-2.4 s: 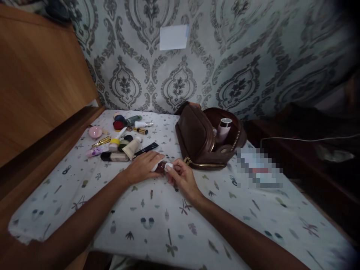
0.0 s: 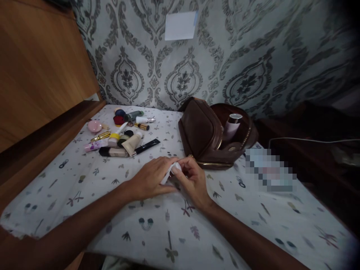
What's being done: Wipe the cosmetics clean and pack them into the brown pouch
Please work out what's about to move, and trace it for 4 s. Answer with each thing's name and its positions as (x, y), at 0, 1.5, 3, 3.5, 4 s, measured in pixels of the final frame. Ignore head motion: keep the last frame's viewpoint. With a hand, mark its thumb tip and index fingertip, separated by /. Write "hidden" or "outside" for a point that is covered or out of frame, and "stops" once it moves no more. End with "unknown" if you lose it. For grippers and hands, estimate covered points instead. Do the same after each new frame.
amber bottle with white cap: (173, 172) (170, 162) (167, 176) (173, 165) (182, 191)
white wipe: (169, 172) (163, 163) (167, 160) (160, 170) (164, 187)
left hand: (179, 190)/(180, 161) (167, 169)/(171, 153) (166, 165)/(174, 151) (177, 181)/(176, 158) (175, 212)/(184, 180)
right hand: (172, 166)/(176, 168) (175, 161)/(177, 162) (164, 176)/(173, 179) (172, 169)/(172, 164) (193, 191)/(185, 175)

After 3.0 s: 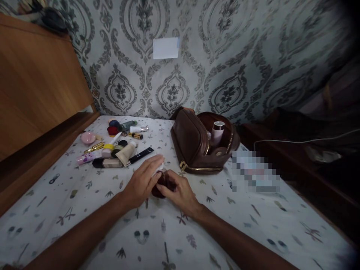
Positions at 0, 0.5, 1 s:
amber bottle with white cap: (161, 184) (166, 173) (175, 198)
white wipe: (160, 168) (154, 178) (158, 196)
left hand: (159, 173)/(166, 159) (170, 189)/(169, 165) (169, 220)/(178, 187)
right hand: (158, 185)/(167, 187) (164, 177)/(165, 172) (183, 196)/(176, 182)

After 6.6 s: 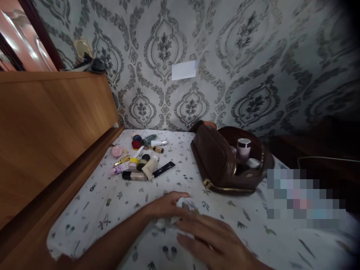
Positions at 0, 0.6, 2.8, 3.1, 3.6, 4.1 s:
white wipe: (183, 206) (168, 179) (128, 185) (130, 185) (169, 194) (169, 182)
beige glass foundation bottle: (138, 176) (138, 176) (142, 184) (142, 185) (179, 178) (177, 182)
black square bottle cap: (127, 175) (127, 175) (129, 191) (129, 192) (178, 200) (180, 199)
left hand: (197, 216)/(195, 210) (170, 178)/(170, 182) (143, 183)/(141, 180) (143, 185)/(144, 182) (180, 183)/(174, 189) (173, 181)/(172, 179)
right hand: (197, 261)/(182, 250) (180, 192)/(175, 192) (177, 195)/(172, 197) (175, 196)/(170, 196) (178, 189)/(173, 187) (183, 186)/(176, 187)

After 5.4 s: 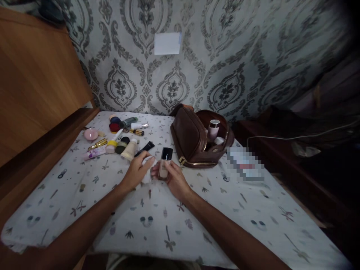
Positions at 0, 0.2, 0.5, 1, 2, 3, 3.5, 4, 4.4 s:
white wipe: (147, 168) (145, 170) (131, 161) (136, 169) (137, 169) (153, 158) (164, 165) (149, 162) (160, 165)
beige glass foundation bottle: (164, 169) (161, 175) (158, 177) (160, 175) (160, 173) (161, 172) (166, 162) stops
black square bottle cap: (167, 154) (156, 161) (135, 145) (146, 155) (154, 161) (157, 159) (164, 150) stops
left hand: (154, 157)/(152, 162) (155, 158)/(156, 155) (138, 142)/(134, 145) (145, 149)/(143, 156) (149, 152)/(149, 152) (156, 161)/(153, 144) (167, 177)/(173, 159) (151, 159)/(155, 154) (159, 167)/(163, 163)
right hand: (165, 161)/(160, 163) (156, 168)/(156, 172) (153, 171)/(155, 180) (155, 170)/(155, 171) (154, 170)/(155, 171) (162, 161)/(156, 167) (170, 155)/(161, 155) (166, 159)/(164, 159) (167, 158)/(164, 158)

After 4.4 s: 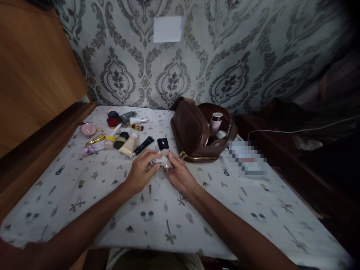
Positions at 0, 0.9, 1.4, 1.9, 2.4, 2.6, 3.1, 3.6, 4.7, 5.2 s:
white wipe: (160, 160) (150, 151) (169, 169) (157, 156) (167, 168) (172, 176) (148, 152) (168, 170) (167, 168) (148, 160)
beige glass foundation bottle: (166, 160) (162, 164) (167, 157) (167, 162) (167, 157) (171, 159) (164, 166) (169, 156) (167, 158) (160, 171)
black square bottle cap: (163, 144) (157, 151) (164, 144) (162, 148) (166, 144) (167, 143) (159, 151) (167, 142) (163, 145) (162, 154)
left hand: (159, 162)/(163, 158) (150, 152)/(152, 148) (165, 172)/(171, 172) (155, 158)/(158, 154) (164, 171)/(169, 169) (169, 177)/(173, 177) (151, 153)/(152, 149) (165, 173)/(170, 172) (166, 172)/(170, 169) (153, 154)/(153, 151)
right hand: (167, 153)/(164, 153) (160, 160)/(160, 156) (170, 151)/(169, 153) (165, 157)/(164, 156) (170, 151)/(171, 151) (172, 149)/(167, 153) (163, 159)/(160, 159) (172, 149)/(168, 151) (168, 154)/(166, 153) (160, 167)/(160, 158)

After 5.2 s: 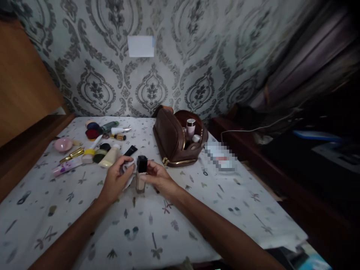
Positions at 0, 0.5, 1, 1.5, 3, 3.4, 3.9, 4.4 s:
white wipe: (129, 171) (167, 183) (194, 173) hidden hidden hidden hidden hidden
beige glass foundation bottle: (141, 181) (203, 144) (205, 124) (195, 137) hidden hidden hidden hidden
black square bottle cap: (142, 164) (215, 126) (217, 110) (200, 127) (193, 141) (191, 141) (193, 143) (194, 139)
left hand: (134, 164)/(134, 161) (169, 175)/(175, 164) (191, 171)/(195, 155) (187, 174)/(193, 154) (185, 175)/(192, 157) (184, 174)/(191, 156) (184, 173)/(191, 156) (185, 171)/(191, 152)
right hand: (140, 177)/(141, 168) (207, 138)/(211, 117) (207, 121)/(218, 104) (195, 136)/(198, 120) (195, 143)/(187, 138) (192, 145)/(186, 136) (194, 148)/(191, 139) (196, 145)/(192, 134)

